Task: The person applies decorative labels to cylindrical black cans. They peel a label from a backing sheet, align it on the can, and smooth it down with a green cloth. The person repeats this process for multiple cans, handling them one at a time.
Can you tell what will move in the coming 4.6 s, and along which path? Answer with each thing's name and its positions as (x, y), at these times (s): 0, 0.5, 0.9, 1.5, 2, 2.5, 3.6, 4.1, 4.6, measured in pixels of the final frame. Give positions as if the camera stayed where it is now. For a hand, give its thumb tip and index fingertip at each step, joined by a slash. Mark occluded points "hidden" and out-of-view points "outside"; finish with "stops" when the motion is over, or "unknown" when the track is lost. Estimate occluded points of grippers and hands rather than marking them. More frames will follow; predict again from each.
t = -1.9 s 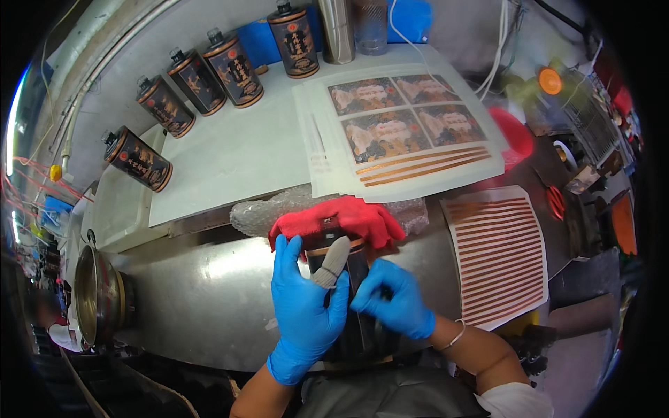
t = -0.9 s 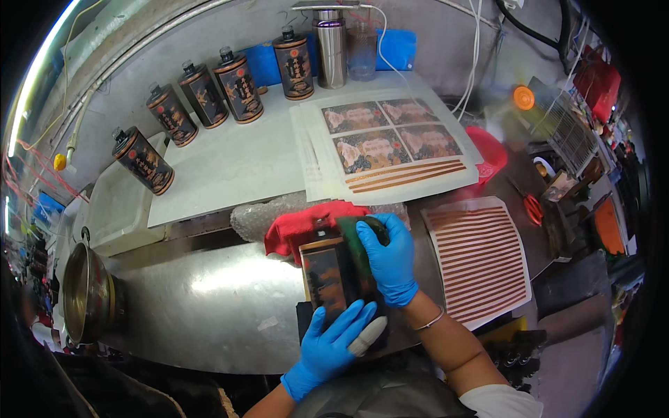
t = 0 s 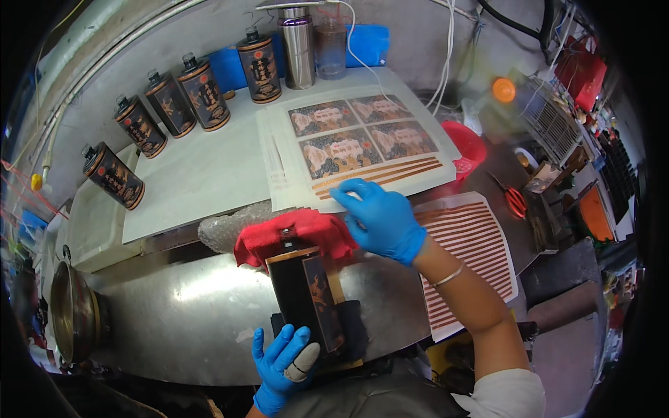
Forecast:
thin gold decal strip: (392, 179) (387, 195) (379, 262) (331, 371) (330, 355) (329, 357) (326, 355) (342, 345) (326, 356)
left hand: (312, 352)/(320, 344) (325, 356)/(324, 339) (342, 327)/(322, 291) (309, 375)/(262, 341) (307, 363)/(254, 336) (298, 364)/(249, 339) (298, 365)/(272, 340) (326, 357)/(305, 342) (324, 355)/(271, 314)
right hand: (349, 215)/(342, 197) (352, 220)/(349, 216) (362, 344)/(346, 340) (348, 371)/(344, 367) (349, 350)/(352, 346) (349, 347)/(354, 343) (346, 345)/(350, 342) (346, 343)/(349, 339) (341, 355)/(349, 349)

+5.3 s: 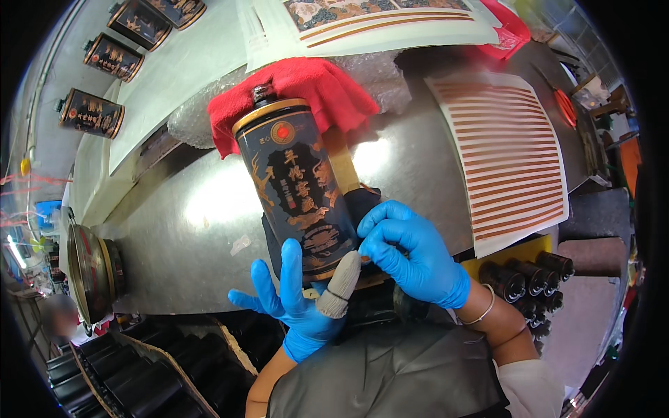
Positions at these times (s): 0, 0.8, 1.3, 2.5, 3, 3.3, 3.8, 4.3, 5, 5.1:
thin gold decal strip: (363, 259) (336, 272) (333, 272) (357, 257) (332, 274) (334, 274) (323, 274) (326, 275) (330, 272) (335, 272)
left hand: (349, 260)/(324, 250) (310, 269)/(282, 264) (335, 259)/(246, 229) (328, 260)/(286, 258) (333, 266)/(258, 218) (303, 276)/(271, 262) (347, 255)/(305, 245) (317, 267)/(251, 238) (349, 266)/(240, 208) (343, 271)/(238, 208)
right hand: (359, 263)/(368, 254) (357, 262)/(367, 251) (361, 265)/(368, 254) (365, 247)/(372, 242) (359, 270)/(365, 259) (361, 269)/(366, 259) (364, 256)/(365, 245) (352, 273)/(360, 262) (341, 278)/(359, 206) (320, 287)/(355, 188)

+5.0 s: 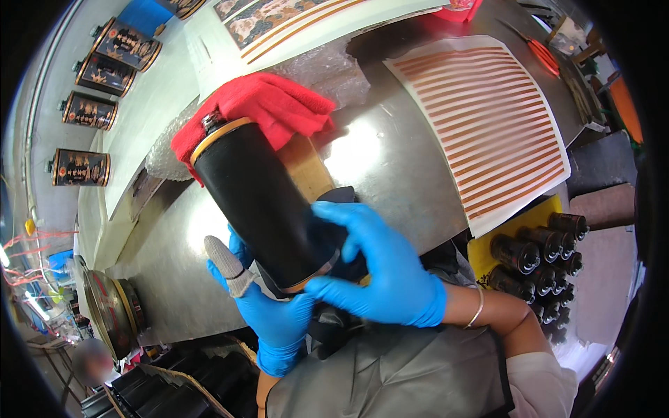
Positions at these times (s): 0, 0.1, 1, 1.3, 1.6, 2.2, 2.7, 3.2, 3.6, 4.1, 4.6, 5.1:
black bottle with decorative label: (264, 205) (262, 205) (263, 205) (262, 206) (261, 205) (261, 200) (261, 200) (266, 209) (271, 207) (265, 222) (99, 135) (99, 131)
green scraper: hidden hidden hidden hidden (360, 254) (356, 279) (355, 280) (353, 276) (322, 151) (251, 115) hidden hidden
thin gold decal strip: (308, 282) (310, 282) (315, 280) (298, 288) (313, 279) (313, 268) (319, 274) (298, 285) (288, 290) (266, 330) hidden hidden
left hand: (332, 272)/(216, 234) (325, 278)/(218, 233) (297, 287)/(243, 240) (317, 275)/(244, 240) (323, 269)/(253, 231) (310, 262)/(282, 229) (313, 265)/(302, 240) (291, 282)/(231, 258) (307, 272)/(235, 239) (287, 271)/(206, 281) (220, 365)/(189, 354) unknown
right hand: (320, 286)/(327, 211) (299, 299)/(318, 194) (329, 268)/(319, 200) (340, 243)/(325, 210) (368, 230)/(361, 221) (349, 264)/(363, 247) (350, 265)/(364, 249) (349, 268)/(358, 247) (238, 87)/(250, 120) (170, 156)/(200, 147) (67, 131)/(77, 112) (125, 214)/(122, 206)

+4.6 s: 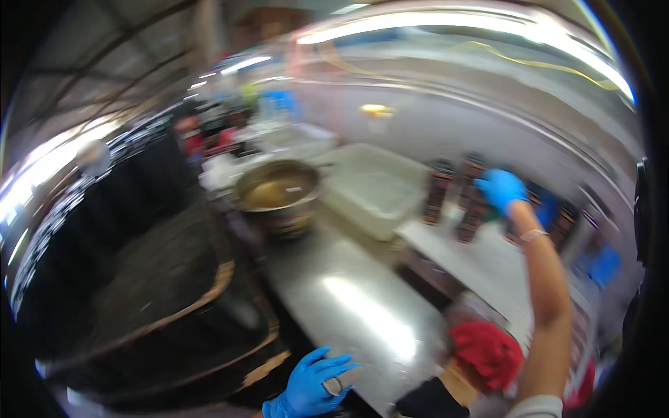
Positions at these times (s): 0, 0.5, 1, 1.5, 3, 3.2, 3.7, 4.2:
green scraper: hidden hidden hidden hidden (575, 384) (576, 385) (561, 405) outside
black cylindrical bottle: hidden (44, 324) (43, 301) (312, 417) (465, 393) (460, 396) (462, 394) (472, 390)
black and gold decorative label: (574, 356) (574, 356) (574, 356) (574, 356) (574, 356) (577, 351) (584, 357) (529, 416)
right hand: (479, 183)/(489, 186) (460, 302)/(462, 295) (450, 372)/(451, 369) (454, 393)/(452, 392) (576, 364)/(580, 364) (576, 365)/(582, 365) (590, 365)/(593, 360) outside/(524, 411)

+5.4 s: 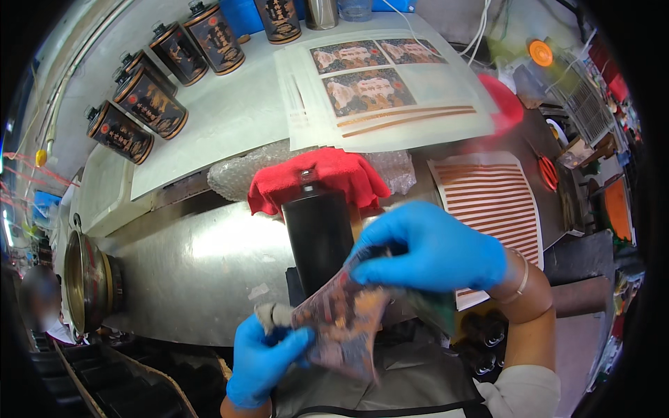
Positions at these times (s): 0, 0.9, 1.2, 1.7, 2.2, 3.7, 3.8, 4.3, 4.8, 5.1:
green scraper: (431, 308) (378, 265) (378, 260) (405, 319) (401, 330) (401, 307) (401, 307) (402, 304) (394, 267) (388, 277)
black cylindrical bottle: (319, 238) (319, 238) (319, 238) (319, 238) (319, 238) (327, 262) (330, 262) (340, 256) (331, 258) (322, 258)
black and gold decorative label: (343, 319) (328, 269) (330, 266) (327, 264) (326, 257) (333, 256) (331, 257) (301, 252) (332, 260) (335, 263)
left hand: (307, 332)/(298, 314) (287, 234)/(285, 227) (286, 229)/(283, 226) (310, 275)/(299, 259) (309, 302)/(301, 301) (318, 294)/(294, 257) (318, 298)/(294, 261) (271, 280)/(280, 266) (294, 248)/(294, 229) (344, 319)/(323, 257)
right hand: (364, 281)/(359, 264) (340, 212)/(340, 210) (337, 210)/(343, 208) (350, 280)/(365, 278) (361, 294)/(369, 295) (366, 300)/(373, 275) (362, 297)/(371, 275) (361, 307)/(363, 272) (361, 218)/(366, 243) (389, 265)/(394, 260)

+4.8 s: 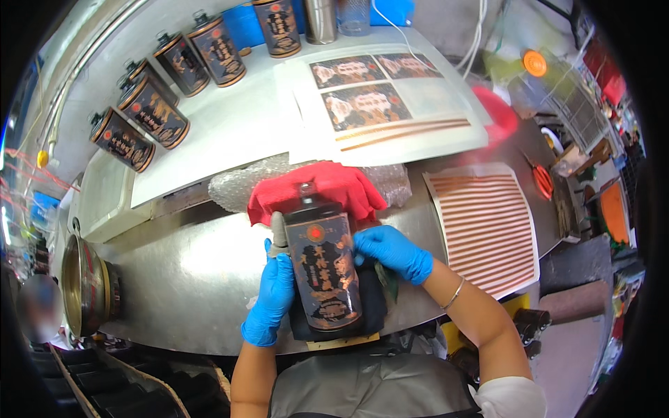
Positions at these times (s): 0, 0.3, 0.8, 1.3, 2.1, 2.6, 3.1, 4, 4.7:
green scraper: (387, 278) (380, 287) hidden hidden (331, 194) hidden hidden hidden (367, 284)
black cylindrical bottle: (324, 270) (325, 269) (320, 261) (321, 265) (323, 272) (327, 298) (316, 262) stops
black and gold decorative label: (325, 272) (334, 274) (342, 246) (341, 258) (328, 276) (331, 306) (314, 269) stops
left hand: (288, 261)/(288, 243) (338, 329)/(317, 269) (355, 331)/(299, 274) (339, 329)/(299, 292) (331, 327)/(315, 285) (348, 324)/(304, 274) (333, 322)/(296, 273) (338, 328)/(289, 273) (337, 321)/(296, 270)
right hand: (353, 231)/(358, 255) (380, 275)/(385, 270) (326, 301)/(326, 290) (339, 336)/(334, 331) (322, 212)/(326, 206) (308, 232)/(311, 227) (326, 326)/(330, 318) (305, 184)/(301, 175) (386, 303)/(368, 308)

